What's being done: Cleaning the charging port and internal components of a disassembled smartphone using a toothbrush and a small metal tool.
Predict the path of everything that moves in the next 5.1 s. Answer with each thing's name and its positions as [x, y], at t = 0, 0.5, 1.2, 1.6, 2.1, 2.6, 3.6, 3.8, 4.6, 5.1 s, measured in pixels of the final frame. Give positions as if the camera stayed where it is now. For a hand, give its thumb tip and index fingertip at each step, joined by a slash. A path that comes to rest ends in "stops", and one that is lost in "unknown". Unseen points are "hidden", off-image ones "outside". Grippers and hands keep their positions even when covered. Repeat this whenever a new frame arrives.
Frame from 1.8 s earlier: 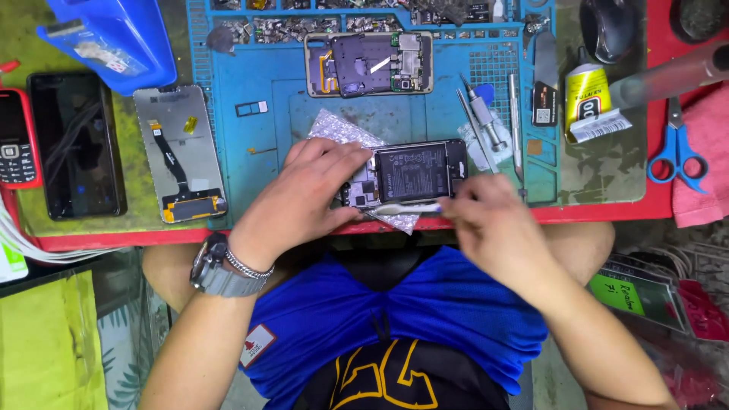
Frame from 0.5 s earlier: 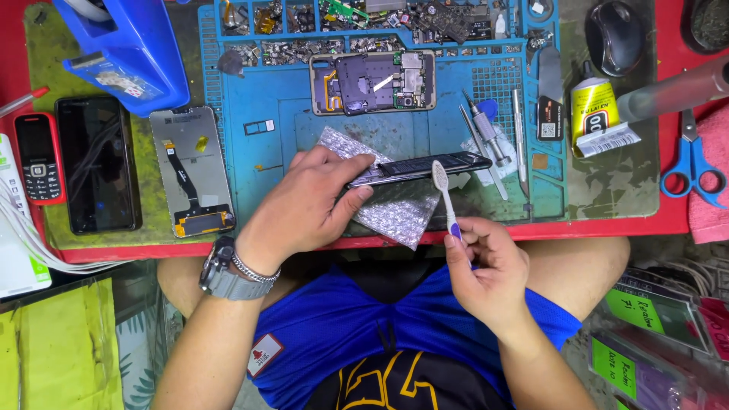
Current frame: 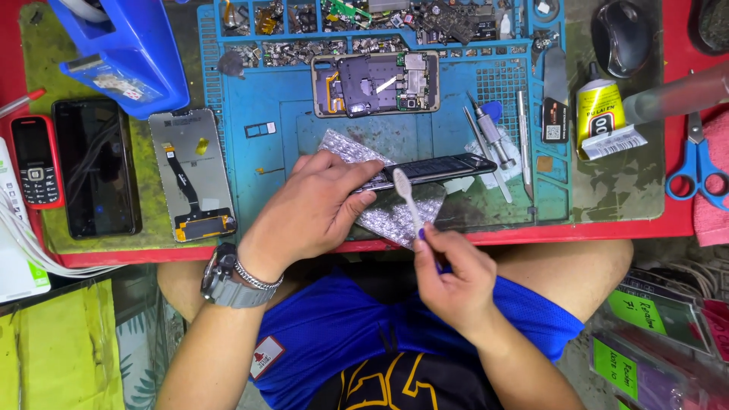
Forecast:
black opened smartphone: [419, 173] [419, 171] [417, 166] [417, 161] [422, 158] [424, 153] [425, 217] [408, 215] [405, 229] [462, 223]
white and purple toothbrush: [417, 222] [423, 222] [442, 215] [407, 215] [547, 139] [546, 119] [597, 162] [576, 167] [579, 248] [643, 266]
left hand: [370, 193]/[382, 165] [372, 195]/[381, 169] [368, 188]/[380, 163] [365, 181]/[378, 155] [367, 185]/[375, 154] [374, 179]/[378, 154] [374, 200]/[348, 223] [346, 171]/[332, 198] [328, 196]/[346, 197] [441, 252]/[443, 180]
right hand: [423, 239]/[426, 237] [425, 242]/[430, 242] [438, 240]/[437, 233] [410, 228]/[413, 225] [472, 172]/[500, 139] [472, 154]/[482, 134] [505, 211]/[510, 187] [525, 208]/[502, 183] [462, 267]/[482, 208] [487, 248]/[503, 223]

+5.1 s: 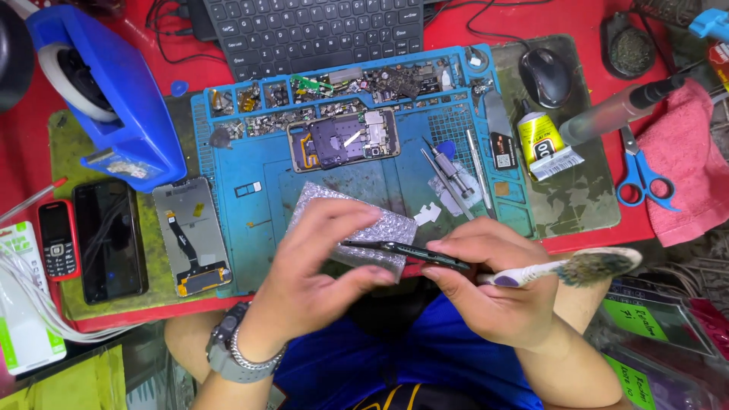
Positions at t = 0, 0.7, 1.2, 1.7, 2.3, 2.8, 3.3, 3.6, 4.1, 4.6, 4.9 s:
black opened smartphone: [401, 252] [406, 264] [403, 252] [403, 247] [425, 247] [417, 241] [398, 252] [392, 257] stops
white and purple toothbrush: [544, 270] [521, 271] [524, 280] [520, 314] [471, 303] [525, 275] [513, 262] [513, 267] [512, 269] [506, 272] [506, 272]
left hand: [387, 278]/[379, 219] [403, 270]/[409, 255] [409, 261]/[416, 244] [405, 257]/[407, 237] [433, 259]/[431, 237] [419, 253]/[420, 233] [393, 258]/[399, 239] [396, 263]/[397, 248] stops
right hand: [426, 270]/[435, 248] [418, 274]/[421, 252] [433, 254]/[431, 246] [437, 256]/[436, 240] [450, 242]/[458, 240] [482, 237]/[481, 244] [420, 266]/[417, 237] [411, 267]/[409, 247] [410, 268]/[409, 249] [411, 268]/[408, 248] [406, 273]/[407, 245]

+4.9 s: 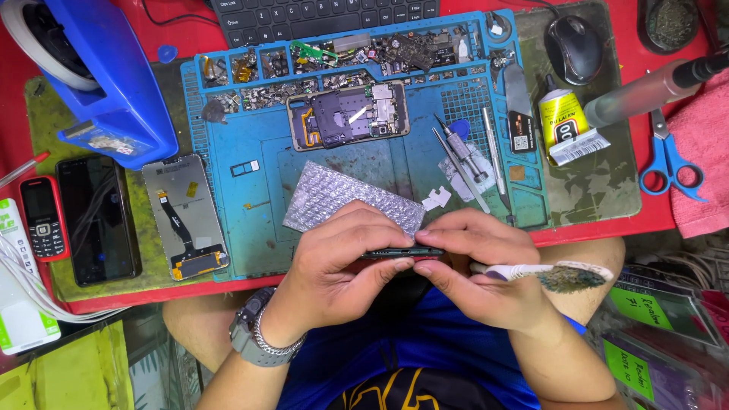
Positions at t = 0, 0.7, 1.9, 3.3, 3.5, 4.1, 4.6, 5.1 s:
black opened smartphone: [403, 252] [405, 250] [423, 258] [419, 252] [420, 255] [426, 258] [434, 259] [434, 258]
white and purple toothbrush: [531, 271] [544, 269] [542, 225] [553, 220] [547, 215] [543, 219] stops
left hand: [407, 260]/[408, 244] [411, 259]/[412, 240] [425, 264]/[435, 248] [416, 258]/[425, 245] [424, 262]/[432, 246] [432, 267]/[440, 251] [435, 262]/[450, 252] [438, 263]/[451, 250]
right hand: [418, 267]/[420, 237] [427, 262]/[427, 237] [433, 264]/[447, 252] [454, 256]/[451, 244] [445, 259]/[457, 249] [453, 258]/[447, 232] [431, 264]/[464, 256] [438, 262]/[460, 253]

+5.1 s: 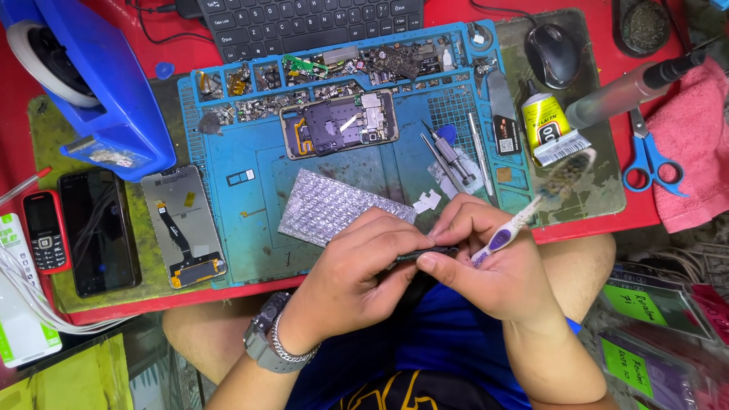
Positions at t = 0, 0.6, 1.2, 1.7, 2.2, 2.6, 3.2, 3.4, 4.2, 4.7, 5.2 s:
black opened smartphone: [419, 255] [425, 259] [425, 258] [428, 257] [428, 258] [427, 256] [421, 254] [408, 248] [409, 283] [403, 274] [378, 220]
white and purple toothbrush: [521, 220] [507, 216] [516, 220] [512, 221] [503, 228] [511, 225] [530, 215] [560, 203] [564, 313] [553, 297] [505, 235]
left hand: [422, 259]/[433, 246] [424, 261]/[437, 247] [427, 262]/[439, 247] [427, 261]/[439, 249] [423, 259]/[438, 248] [423, 260]/[436, 249] [421, 262]/[431, 243] [405, 255]/[415, 239] [414, 296]/[425, 273] [410, 281]/[417, 263] [296, 190]/[296, 176]
right hand: [424, 260]/[445, 250] [420, 263]/[447, 249] [431, 264]/[447, 250] [430, 273]/[447, 247] [416, 268]/[443, 251] [420, 265]/[443, 251] [463, 247]/[443, 235] [475, 231]/[485, 243] [434, 286]/[433, 260] [426, 284]/[425, 248] [423, 252]/[421, 243]

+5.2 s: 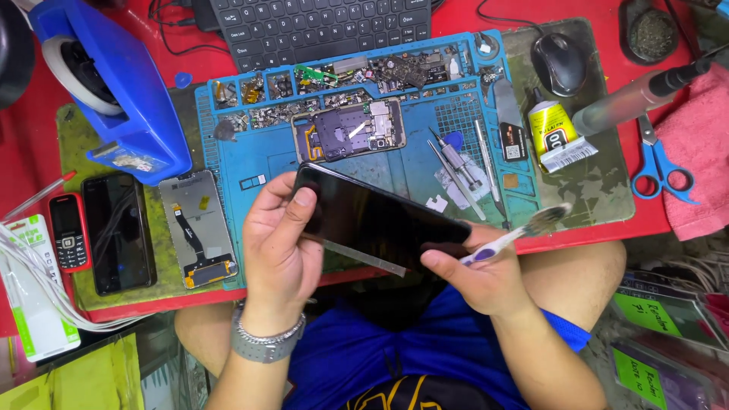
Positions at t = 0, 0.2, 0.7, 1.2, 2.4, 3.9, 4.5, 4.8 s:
black opened smartphone: [383, 222] [385, 228] [382, 236] [367, 213] [343, 222] [372, 209] stops
white and purple toothbrush: [508, 238] [517, 246] [518, 260] [517, 187] [362, 208] [391, 315] [402, 315] [388, 320]
left hand: [304, 192]/[305, 178] [308, 197]/[312, 187] [304, 208]/[308, 198] [317, 233]/[309, 219] [319, 268]/[314, 254] [288, 267]/[287, 275] [265, 186]/[281, 186] [251, 183]/[261, 187]
right hand: [427, 254]/[425, 245] [435, 258]/[432, 249] [433, 263]/[432, 273] [451, 194]/[443, 188] [357, 235]/[366, 193] [393, 333]/[386, 305] [398, 339]/[391, 308] [393, 342]/[384, 317]

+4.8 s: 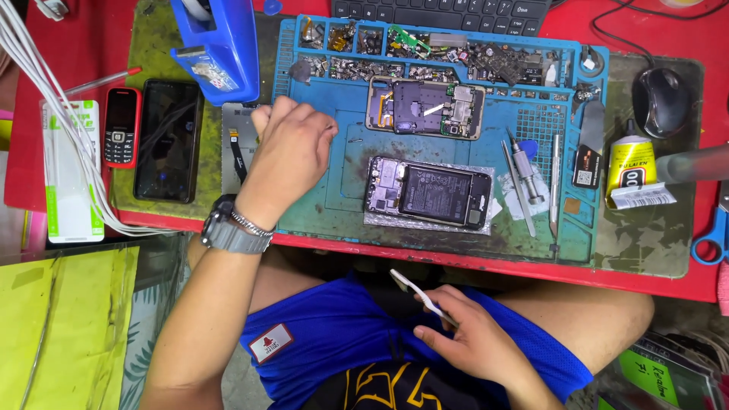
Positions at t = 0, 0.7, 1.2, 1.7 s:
white and purple toothbrush: [431, 305] [563, 195] [560, 186] [560, 186]
left hand: [327, 132]/[333, 138] [300, 173]/[306, 168] [376, 204]/[379, 202] [418, 197]/[416, 204]
right hand: [417, 329]/[413, 302] [577, 222]/[580, 204] [526, 217]/[538, 206] [451, 218]/[438, 198]

